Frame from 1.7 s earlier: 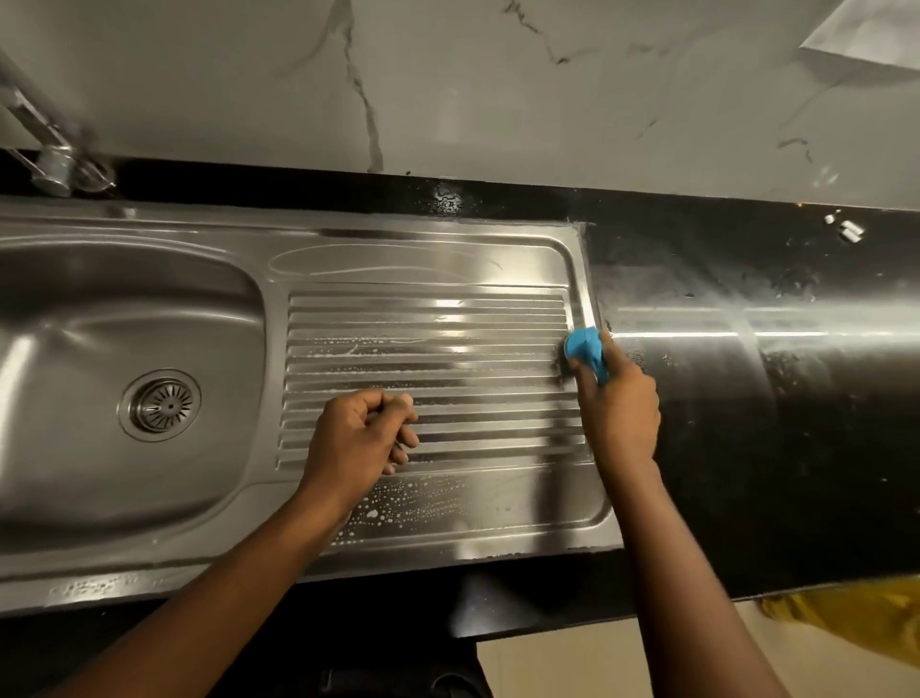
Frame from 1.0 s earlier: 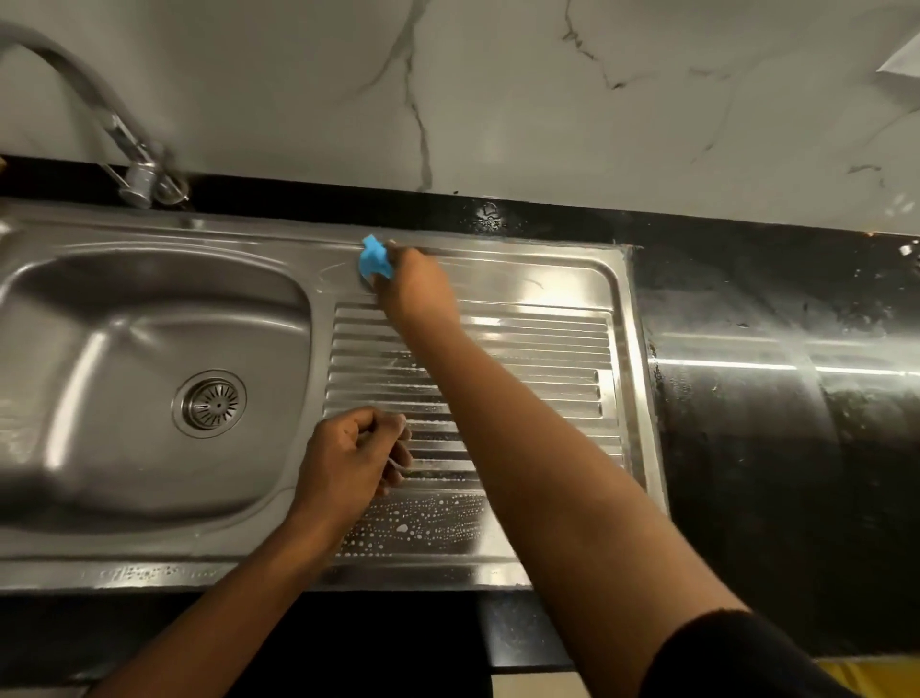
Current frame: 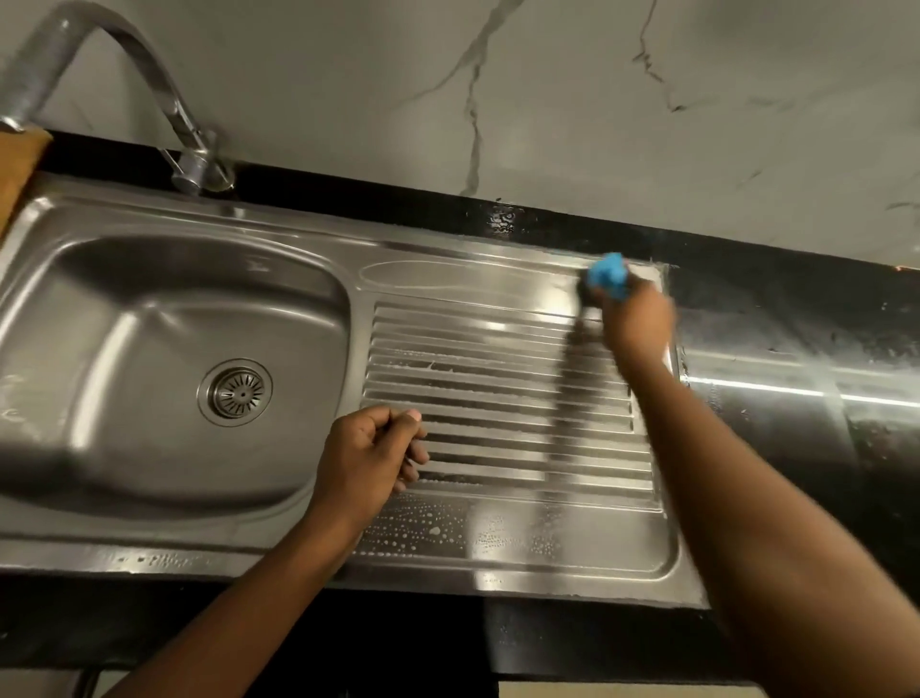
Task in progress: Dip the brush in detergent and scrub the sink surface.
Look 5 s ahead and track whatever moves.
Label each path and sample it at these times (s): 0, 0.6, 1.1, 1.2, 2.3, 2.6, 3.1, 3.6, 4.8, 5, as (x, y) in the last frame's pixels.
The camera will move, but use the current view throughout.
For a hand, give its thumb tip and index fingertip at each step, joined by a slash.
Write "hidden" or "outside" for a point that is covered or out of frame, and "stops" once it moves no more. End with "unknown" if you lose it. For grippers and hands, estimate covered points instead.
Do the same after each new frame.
blue dish brush: (608, 276) (538, 279) (468, 291) (574, 304) (441, 260) (643, 288) (461, 310) (423, 315) (284, 370) (133, 400)
left hand: (411, 413)/(424, 435) (394, 404)/(407, 426) (378, 403)/(391, 426) (379, 408)/(392, 432) (371, 412)/(384, 434) (368, 418)/(379, 442) (357, 422)/(369, 446) (361, 430)/(373, 455) (154, 462)/(175, 483) (44, 481)/(67, 502)
right hand: (596, 288)/(604, 289) (521, 294)/(532, 296) (457, 304)/(466, 302) (559, 316)/(571, 319) (432, 271)/(441, 265) (633, 302)/(652, 302) (451, 324)/(461, 318) (421, 329)/(427, 317) (275, 378)/(290, 392) (139, 393)/(151, 408)

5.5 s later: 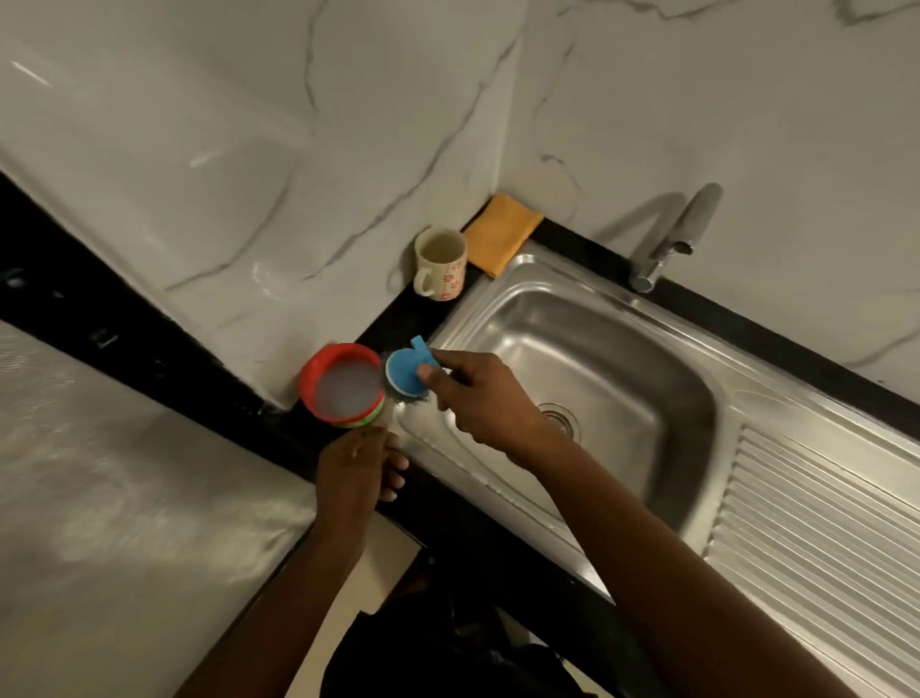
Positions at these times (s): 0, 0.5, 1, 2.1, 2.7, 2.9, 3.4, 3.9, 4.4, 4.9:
blue dish brush: (411, 370) (344, 381) (329, 378) (696, 403) (694, 377) (713, 414) (694, 349) (723, 351) (766, 371) (842, 412)
left hand: (381, 434)/(398, 448) (334, 428)/(351, 435) (331, 423)/(349, 431) (525, 406)/(540, 433) (624, 434)/(630, 459) (627, 431)/(632, 456) (645, 399)/(649, 427) (626, 403)/(630, 429) (624, 413)/(627, 438) (630, 410)/(632, 436)
right hand: (430, 362)/(417, 354) (348, 377)/(349, 358) (331, 376)/(342, 370) (709, 406)/(703, 421) (694, 390)/(705, 377) (715, 425)/(732, 397) (694, 359)/(713, 343) (714, 354)/(729, 352) (745, 372)/(754, 379) (825, 414)/(845, 427)

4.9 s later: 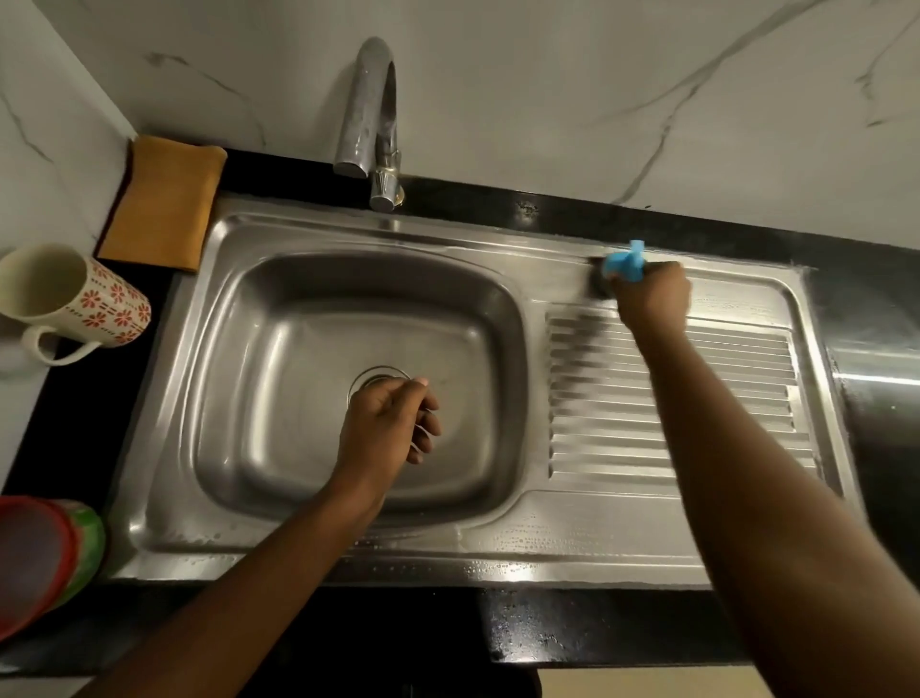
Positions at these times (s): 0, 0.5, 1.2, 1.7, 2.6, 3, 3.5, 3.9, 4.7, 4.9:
blue dish brush: (625, 263) (637, 292) (473, 244) (387, 247) (550, 257) (460, 253) (461, 291) (312, 234) (226, 215) (219, 292)
left hand: (418, 382)/(433, 409) (423, 376)/(437, 403) (345, 359)/(363, 385) (330, 356)/(348, 382) (302, 372)/(322, 400) (293, 378)/(311, 404) (284, 380)/(303, 407) (244, 398)/(269, 422) (216, 398)/(241, 420) (210, 407)/(238, 430)
right hand: (612, 273)/(633, 276) (626, 298)/(651, 293) (463, 254)/(483, 243) (379, 255)/(400, 252) (535, 268)/(555, 273) (454, 268)/(470, 258) (452, 300)/(471, 288) (312, 247)/(333, 210) (224, 231)/(245, 195) (216, 308)/(229, 280)

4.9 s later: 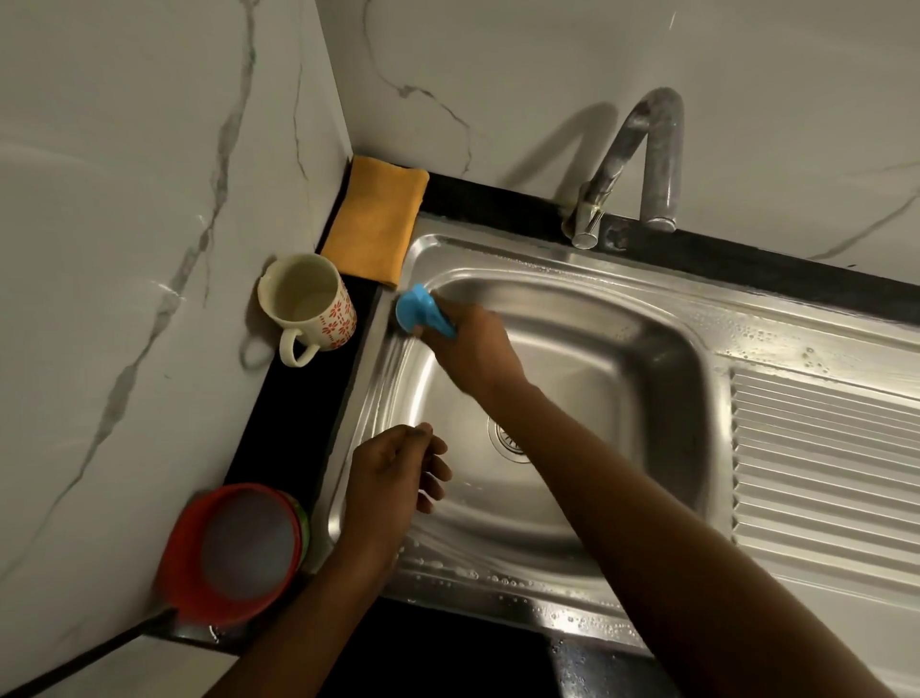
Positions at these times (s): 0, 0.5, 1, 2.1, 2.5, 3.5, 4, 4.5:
blue dish brush: (420, 311) (408, 354) (411, 329) (384, 389) (392, 479) (673, 314) (464, 330) (323, 447)
left hand: (423, 427)/(445, 453) (385, 458)/(410, 486) (352, 520)/(385, 536) (340, 522)/(375, 530) (340, 500)/(374, 511) (400, 463)/(431, 473) (370, 480)/(404, 495) (265, 544)/(292, 564)
right hand: (418, 327)/(427, 300) (403, 371)/(414, 341) (406, 346)/(417, 314) (386, 408)/(393, 362) (398, 497)/(392, 442) (666, 321)/(697, 301) (460, 348)/(467, 330) (342, 449)/(327, 411)

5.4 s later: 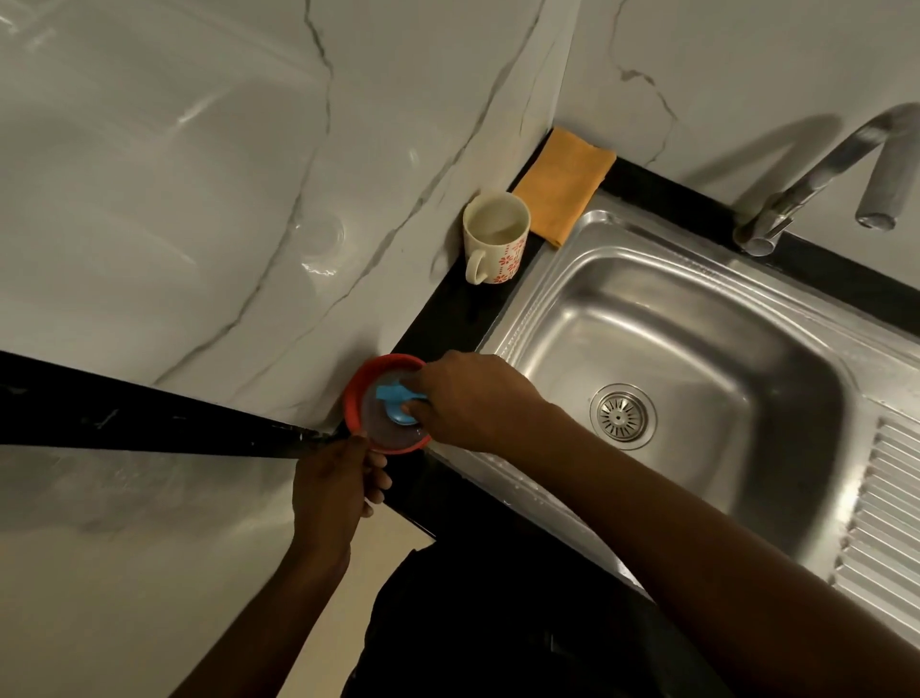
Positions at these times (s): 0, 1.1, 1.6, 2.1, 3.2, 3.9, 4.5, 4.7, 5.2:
blue dish brush: (400, 400) (546, 365) (520, 409) (518, 404) (529, 402) (555, 376) (615, 339) (555, 393) (539, 383)
left hand: (364, 437)/(380, 464) (504, 377)/(518, 422) (533, 360)/(544, 402) (523, 364)/(533, 404) (526, 358)/(536, 398) (529, 367)/(539, 406) (537, 367)/(549, 408) (531, 364)/(540, 404) (524, 365)/(537, 403)
right hand: (405, 399)/(411, 381) (551, 362)/(543, 382) (521, 416)/(526, 419) (524, 404)/(523, 412) (542, 416)/(546, 389) (562, 388)/(573, 362) (611, 351)/(626, 338) (557, 408)/(568, 381) (539, 397)/(549, 376)

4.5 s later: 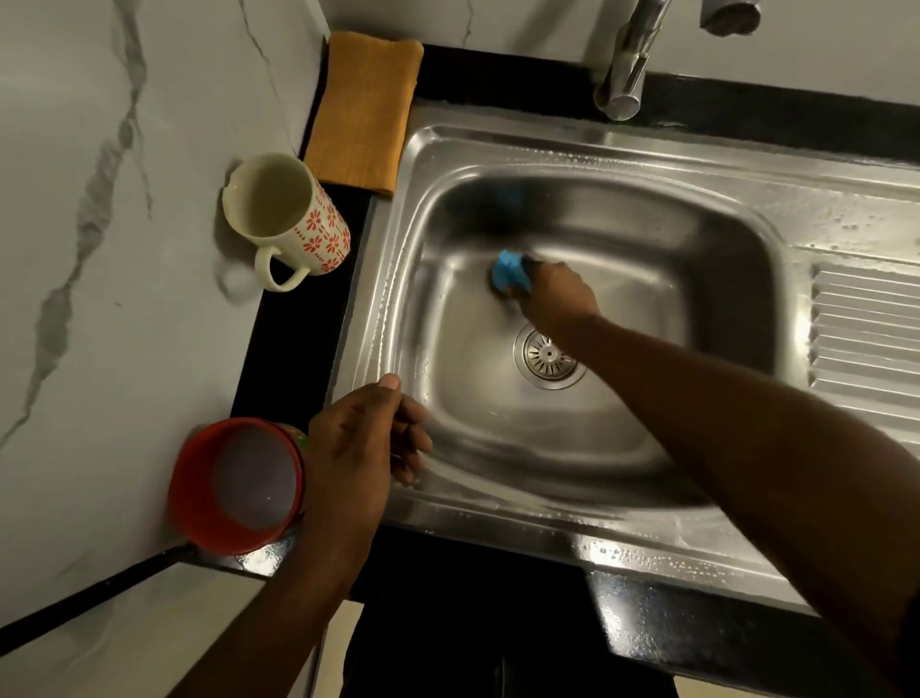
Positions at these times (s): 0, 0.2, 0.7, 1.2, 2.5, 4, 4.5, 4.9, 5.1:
blue dish brush: (510, 273) (465, 362) (443, 358) (434, 393) (446, 417) (496, 392) (227, 483) (194, 494) (223, 527)
left hand: (387, 377)/(422, 420) (375, 378)/(410, 420) (370, 381)/(404, 422) (360, 371)/(395, 411) (379, 388)/(415, 432) (305, 454)/(340, 494) (196, 558)/(224, 581) (215, 548)/(242, 565) (216, 553)/(236, 570)
right hand: (509, 289)/(523, 267) (470, 379)/(476, 341) (446, 375)/(453, 343) (434, 388)/(455, 413) (448, 422)/(472, 432) (502, 381)/(509, 404) (232, 484)/(243, 459) (187, 507)/(223, 470) (228, 526)/(222, 490)

